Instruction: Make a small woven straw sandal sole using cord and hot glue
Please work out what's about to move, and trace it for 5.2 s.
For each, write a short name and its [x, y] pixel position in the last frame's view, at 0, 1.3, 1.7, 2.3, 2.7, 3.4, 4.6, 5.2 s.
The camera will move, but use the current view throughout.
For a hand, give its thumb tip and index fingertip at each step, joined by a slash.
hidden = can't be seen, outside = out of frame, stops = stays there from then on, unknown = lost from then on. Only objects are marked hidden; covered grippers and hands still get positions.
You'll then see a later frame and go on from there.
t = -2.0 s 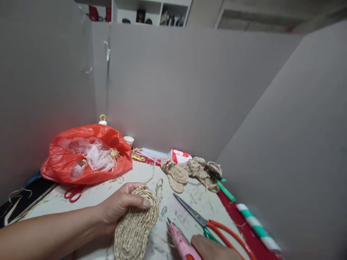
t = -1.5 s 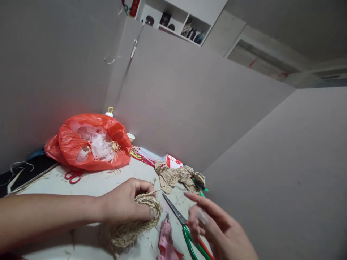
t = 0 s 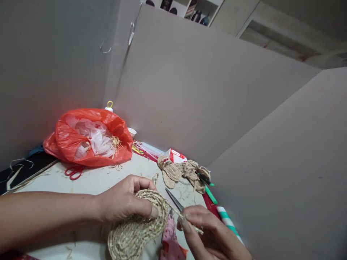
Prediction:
left hand: [159, 216]/[157, 203] [161, 204]/[155, 194] [158, 199]/[154, 189] [157, 199]/[156, 192] [155, 200]/[153, 195] [154, 203]/[154, 198] [154, 207]/[153, 200] [152, 197]/[148, 189]
right hand: [185, 225]/[188, 225] [170, 224]/[170, 219] [171, 231]/[168, 214] [167, 221]/[166, 214] [164, 219]/[166, 212] [162, 219]/[167, 213] [167, 242]/[158, 231] [153, 241]/[139, 230]

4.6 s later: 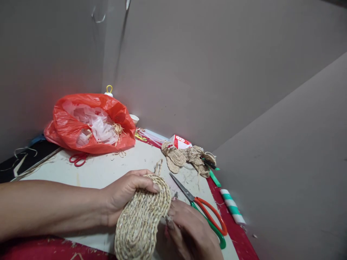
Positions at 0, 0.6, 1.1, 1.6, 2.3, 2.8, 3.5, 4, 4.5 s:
oval woven straw sole: [142, 217] [143, 212] [142, 196] [166, 175] [156, 182] [157, 215] [169, 228] [163, 208] [160, 201]
left hand: [159, 193]/[157, 186] [156, 183]/[152, 175] [156, 176]/[151, 162] [170, 187]/[163, 159] [164, 182]/[165, 177] [157, 193]/[187, 231] [161, 212]/[181, 242] [162, 195]/[174, 215] [162, 185]/[172, 208]
right hand: [172, 224]/[163, 215] [158, 223]/[143, 213] [148, 216]/[139, 231] [163, 198]/[162, 210] [152, 214]/[153, 203] [208, 185]/[179, 170] [203, 183]/[176, 200] [181, 186]/[177, 195] [191, 178]/[171, 176]

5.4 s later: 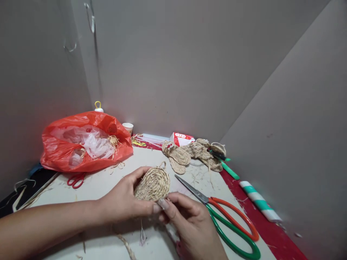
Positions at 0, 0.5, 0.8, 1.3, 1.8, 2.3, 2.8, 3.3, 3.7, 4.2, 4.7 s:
oval woven straw sole: [152, 187] [146, 198] [146, 204] [147, 203] [148, 214] [150, 218] [148, 214] [146, 205] [152, 195] [159, 183] [159, 194]
left hand: [163, 206]/[159, 176] [158, 197]/[157, 181] [156, 202]/[157, 185] [155, 198]/[154, 183] [157, 210]/[158, 192] [158, 216]/[159, 196] [158, 212]/[160, 193] [155, 202]/[156, 188] [153, 188]/[157, 186] [152, 198]/[155, 169] [160, 219]/[159, 179]
right hand: [161, 199]/[161, 213] [162, 197]/[165, 208] [162, 201]/[167, 211] [161, 206]/[166, 215] [160, 217]/[163, 223] [152, 255]/[159, 248] [159, 219]/[163, 232] [158, 225]/[158, 223] [163, 196]/[167, 218] [166, 198]/[173, 218] [155, 213]/[159, 214]

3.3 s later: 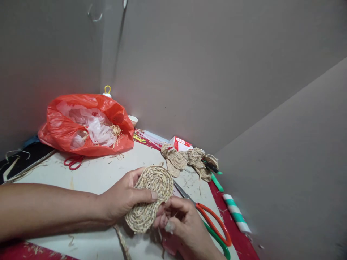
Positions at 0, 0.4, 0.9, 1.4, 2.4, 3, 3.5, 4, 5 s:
oval woven straw sole: [149, 199] [156, 191] [162, 181] [163, 191] [168, 194] [167, 194] [169, 197] [169, 200] [173, 194]
left hand: [163, 199]/[162, 186] [164, 185]/[163, 184] [156, 193]/[163, 167] [161, 214]/[163, 177] [161, 184]/[159, 184] [160, 192]/[153, 191] [162, 199]/[154, 197] [162, 200]/[156, 203] [162, 203]/[164, 190]
right hand: [160, 220]/[156, 217] [166, 193]/[164, 214] [165, 195]/[168, 214] [157, 208]/[159, 209] [176, 199]/[174, 215] [170, 200]/[175, 223] [170, 199]/[166, 213] [166, 200]/[162, 219] [172, 193]/[165, 204]

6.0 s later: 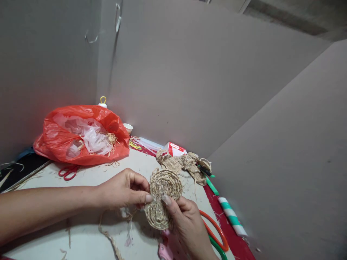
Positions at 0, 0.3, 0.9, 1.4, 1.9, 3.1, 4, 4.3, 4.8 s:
oval woven straw sole: [163, 198] [166, 197] [159, 193] [147, 193] [155, 222] [163, 245] [153, 224] [153, 224] [141, 192]
left hand: [155, 202]/[148, 203] [155, 201]/[154, 187] [165, 227]/[167, 192] [140, 194]/[153, 193] [149, 213]/[171, 230] [170, 257]/outside [166, 226]/outside [166, 224]/outside [154, 188]/[157, 191]
right hand: [163, 196]/[161, 213] [166, 196]/[166, 213] [154, 211]/[153, 202] [190, 191]/[179, 198] [169, 202]/[155, 183] [192, 210]/[163, 217] [160, 209]/[154, 181] [153, 205]/[139, 199] [193, 171]/[186, 168]

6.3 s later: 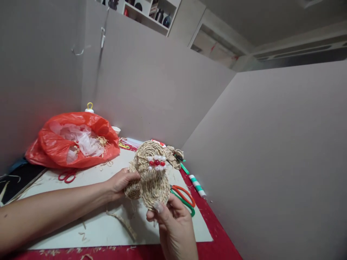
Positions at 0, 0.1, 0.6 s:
oval woven straw sole: [134, 182] [133, 186] [133, 174]
left hand: [146, 179]/[149, 178] [147, 179]/[150, 178] [142, 168]/[145, 171]
right hand: [155, 201]/[154, 198] [152, 200]/[150, 198] [149, 186]/[150, 186]

